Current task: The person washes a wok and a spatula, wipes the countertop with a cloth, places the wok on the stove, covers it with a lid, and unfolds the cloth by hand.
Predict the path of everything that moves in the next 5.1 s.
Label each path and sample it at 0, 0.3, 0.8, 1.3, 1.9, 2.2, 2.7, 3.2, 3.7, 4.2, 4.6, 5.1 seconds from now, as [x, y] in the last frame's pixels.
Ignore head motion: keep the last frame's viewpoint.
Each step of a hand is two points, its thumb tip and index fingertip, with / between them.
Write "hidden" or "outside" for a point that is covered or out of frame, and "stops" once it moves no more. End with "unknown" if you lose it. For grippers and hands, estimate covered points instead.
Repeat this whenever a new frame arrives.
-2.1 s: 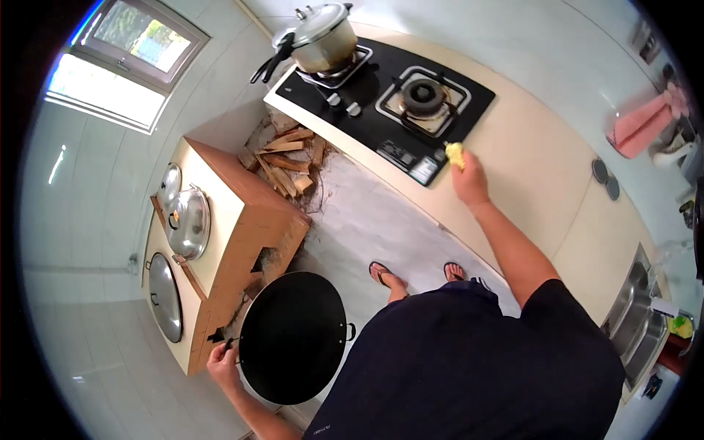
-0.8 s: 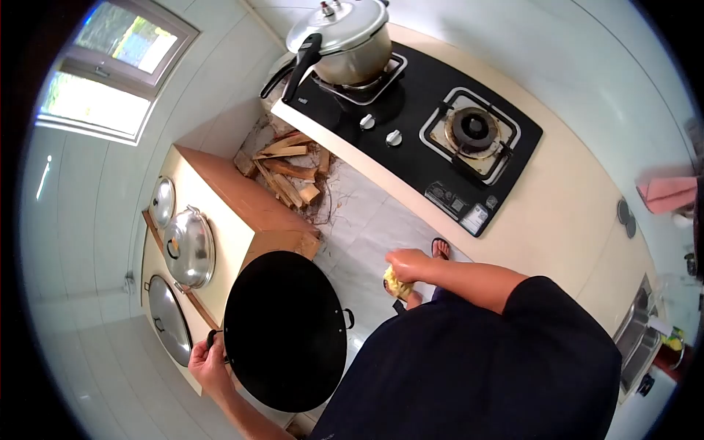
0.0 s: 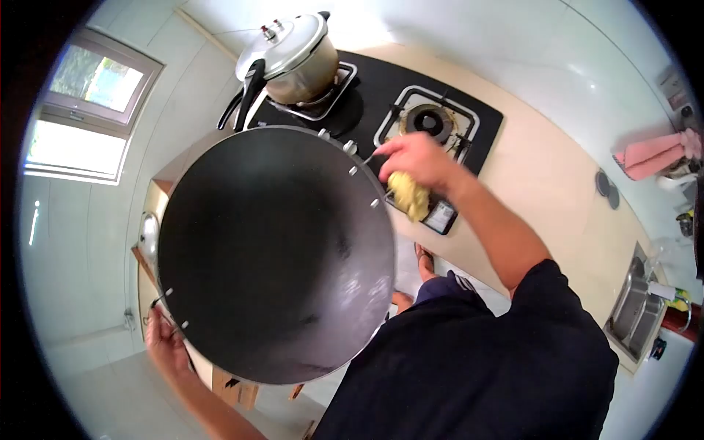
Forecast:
large black wok: [276, 254] [388, 178] [431, 121] [432, 106] stops
yellow cloth: [409, 196] [516, 133] [540, 114] [563, 95] [278, 170] [364, 252] [492, 387] [552, 423] [564, 427] [607, 393] [646, 380] [629, 356]
metal spatula with wooden handle: hidden hidden hidden hidden hidden hidden hidden [608, 304] [608, 304] [615, 305] [625, 318] [621, 323]
left hand: [150, 315]/[155, 306] [243, 211]/[253, 208] [304, 120]/[313, 123] [318, 211]/[312, 198] [282, 312]/[279, 304] [270, 288]/[271, 278] [478, 370]/[492, 370] [563, 374]/[571, 363] [611, 334]/[617, 315] [619, 324]/[619, 310] [629, 338]/[627, 327] [623, 346]/[621, 335]
right hand: [386, 170]/[377, 161] [503, 106]/[496, 98] [536, 90]/[531, 83] [574, 79]/[569, 66] [319, 157]/[286, 147] [364, 270]/[363, 250] [502, 397]/[503, 380] [551, 437]/[561, 422] outside/[567, 430] [607, 398]/[608, 391] [643, 380]/[645, 378] [624, 361]/[635, 351]

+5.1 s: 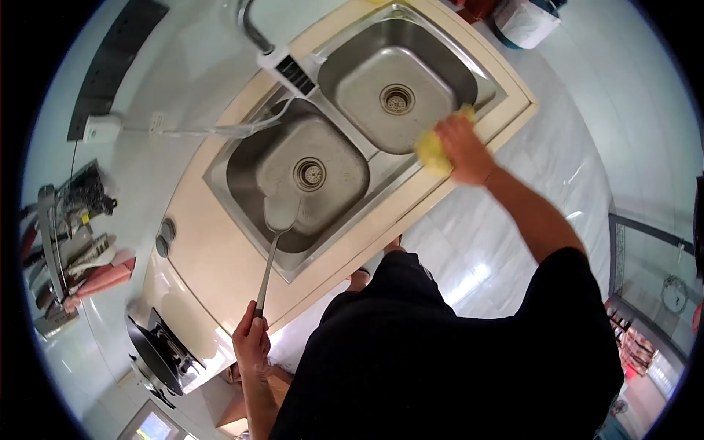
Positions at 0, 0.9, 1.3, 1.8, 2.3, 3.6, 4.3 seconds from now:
yellow cloth: [439, 147] [337, 129] [349, 213] [263, 217] [266, 269] [177, 199] [199, 243]
metal spatula with wooden handle: [271, 258] [261, 276] [251, 284] [236, 313] [228, 341] [235, 370] [232, 379]
left hand: [259, 320]/[254, 303] [263, 343]/[255, 326] [260, 350]/[253, 333] [256, 380]/[247, 364] [253, 398]/[246, 385] [260, 414]/[255, 406] [261, 420]/[254, 411]
right hand: [444, 161]/[435, 127] [351, 132]/[337, 117] [365, 238]/[346, 224] [250, 203]/[258, 203] [272, 267]/[265, 256] [187, 202]/[183, 201] [211, 256]/[205, 253]

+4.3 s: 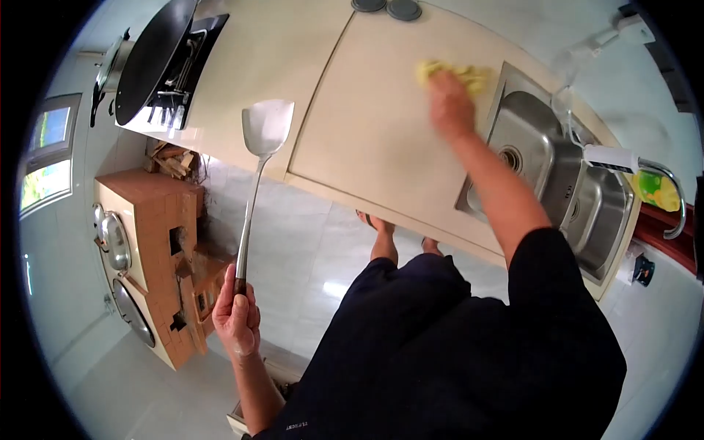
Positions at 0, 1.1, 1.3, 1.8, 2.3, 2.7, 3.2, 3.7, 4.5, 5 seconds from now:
yellow cloth: [453, 75] [482, 199] [524, 243] [608, 283] [616, 237] [581, 220] [565, 193] [613, 187] [188, 275] [193, 114]
metal spatula with wooden handle: [253, 198] [417, 162] [449, 166] [511, 187] [526, 205] [521, 197] [552, 198] [519, 199] [241, 289] [165, 278]
left hand: [240, 294]/[230, 268] [386, 272]/[373, 232] [421, 265]/[408, 228] [493, 278]/[481, 238] [502, 315]/[499, 286] [506, 269]/[504, 260] [554, 252]/[554, 230] [499, 291]/[490, 259] [243, 368]/[255, 343] [179, 352]/[182, 325]
right hand: [438, 94]/[434, 82] [485, 215]/[484, 205] [514, 273]/[518, 260] [599, 289]/[607, 284] [628, 243]/[623, 236] [599, 219]/[589, 208] [585, 183]/[574, 175] [600, 208]/[609, 188] [229, 311]/[196, 284] [203, 88]/[197, 85]

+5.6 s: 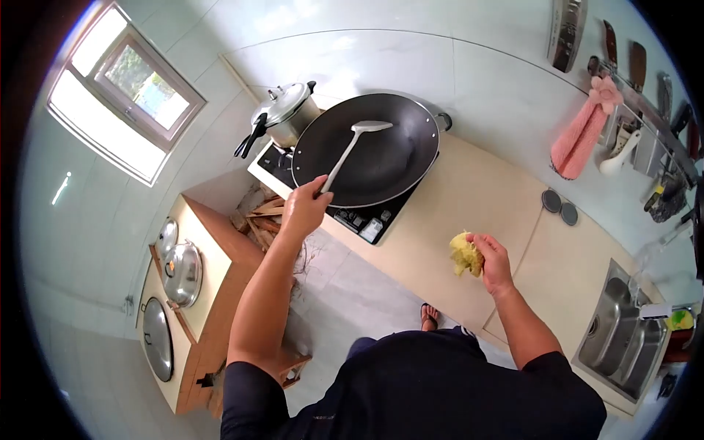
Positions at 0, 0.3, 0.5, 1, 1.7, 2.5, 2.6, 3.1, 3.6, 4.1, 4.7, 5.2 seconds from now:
yellow cloth: [465, 254] [451, 256] [422, 256] [337, 270] [329, 299] [333, 303] [342, 305] [398, 343] [351, 381] [345, 362] stops
metal spatula with wooden handle: [343, 158] [357, 147] [354, 147] [338, 162] stops
domed steel lid with black handle: [183, 274] [183, 274] [183, 274] [183, 274] [183, 274] [128, 258] [122, 249] [189, 183] [282, 147] [270, 79] [287, 92] [295, 89]
left hand: [330, 196]/[324, 178] [343, 173]/[341, 159] [330, 170]/[329, 152] [244, 263]/[245, 257] [164, 269]/[162, 272] [109, 250]/[110, 252] [102, 243]/[102, 244] [152, 162]/[155, 162] [260, 94]/[265, 91] [254, 89]/[263, 89] [275, 82]/[283, 82] [284, 72]/[294, 72]
right hand: [478, 237]/[470, 240] [460, 242]/[455, 243] [432, 244]/[428, 244] [336, 259]/[338, 261] [330, 280]/[334, 283] [334, 288]/[337, 291] [342, 291]/[345, 294] [402, 331]/[404, 336] [359, 376]/[359, 379] [355, 359]/[355, 362] stops

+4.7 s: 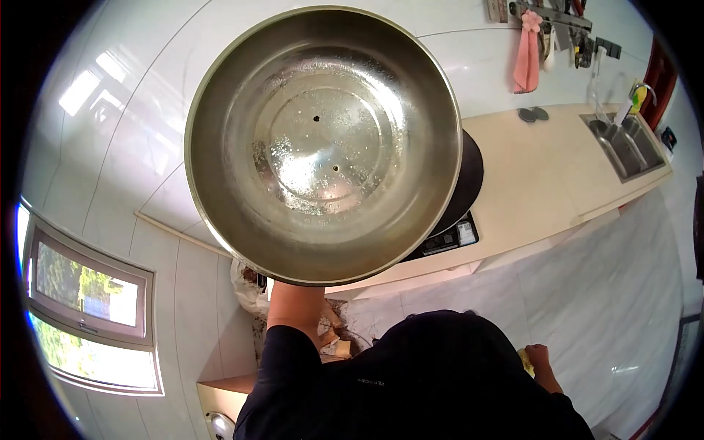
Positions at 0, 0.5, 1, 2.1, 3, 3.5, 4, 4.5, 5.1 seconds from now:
large black wok: [468, 176] [468, 176] [468, 176] [468, 176] [408, 182] stops
yellow cloth: [526, 361] [524, 358] [525, 370] [527, 376] [532, 329] [513, 199] [475, 213] [479, 219] [480, 227]
domed steel lid with black handle: [322, 145] [336, 134] [353, 130] [411, 175] [411, 175] [406, 172] [397, 175] [408, 172] [406, 174]
left hand: [305, 136]/[317, 131] [313, 118]/[325, 113] [325, 121]/[334, 120] [383, 147]/[375, 131] [342, 235]/[346, 233] [337, 236]/[344, 234] [353, 232]/[333, 217] [369, 219]/[340, 201] [375, 225]/[341, 197]
right hand: [527, 347]/[527, 350] [528, 344]/[528, 347] [530, 357]/[530, 360] [532, 363]/[531, 365] [529, 311]/[532, 313] [459, 200]/[474, 177] [466, 201]/[478, 186] [464, 204]/[483, 182] [456, 205]/[478, 178]

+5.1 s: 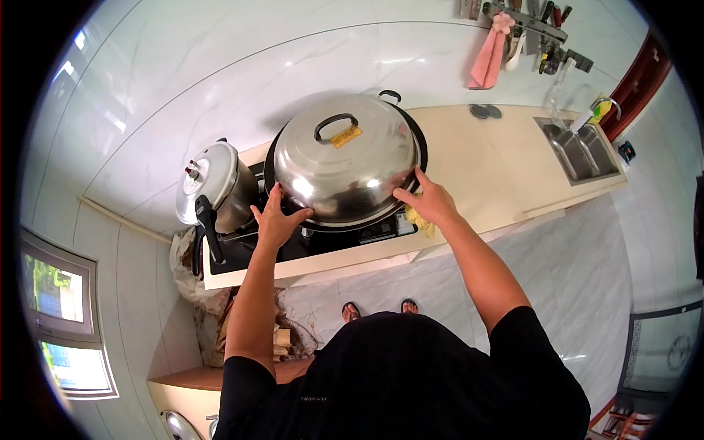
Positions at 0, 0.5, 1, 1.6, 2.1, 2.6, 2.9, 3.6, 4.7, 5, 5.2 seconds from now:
yellow cloth: [419, 218] [424, 209] [416, 220] [410, 223] [435, 265] [476, 347] [470, 379] [467, 363] [472, 366] [472, 343] [467, 353]
left hand: [311, 211]/[277, 181] [276, 212]/[253, 204] [277, 224]/[281, 225] [273, 219]/[277, 218] [283, 216]/[276, 200] [332, 126]/[330, 117] [330, 123]/[329, 120] [295, 179]/[279, 157] [310, 175]/[307, 157] [337, 122]/[334, 115] [340, 121]/[334, 119]
right hand: [396, 194]/[421, 168] [414, 192]/[435, 174] [412, 193]/[416, 200] [406, 196]/[412, 204] [431, 244]/[437, 247] [479, 338]/[481, 339] [473, 367]/[477, 373] [473, 350]/[474, 356] [471, 346]/[475, 351] [478, 330]/[479, 335] [472, 341]/[474, 346]

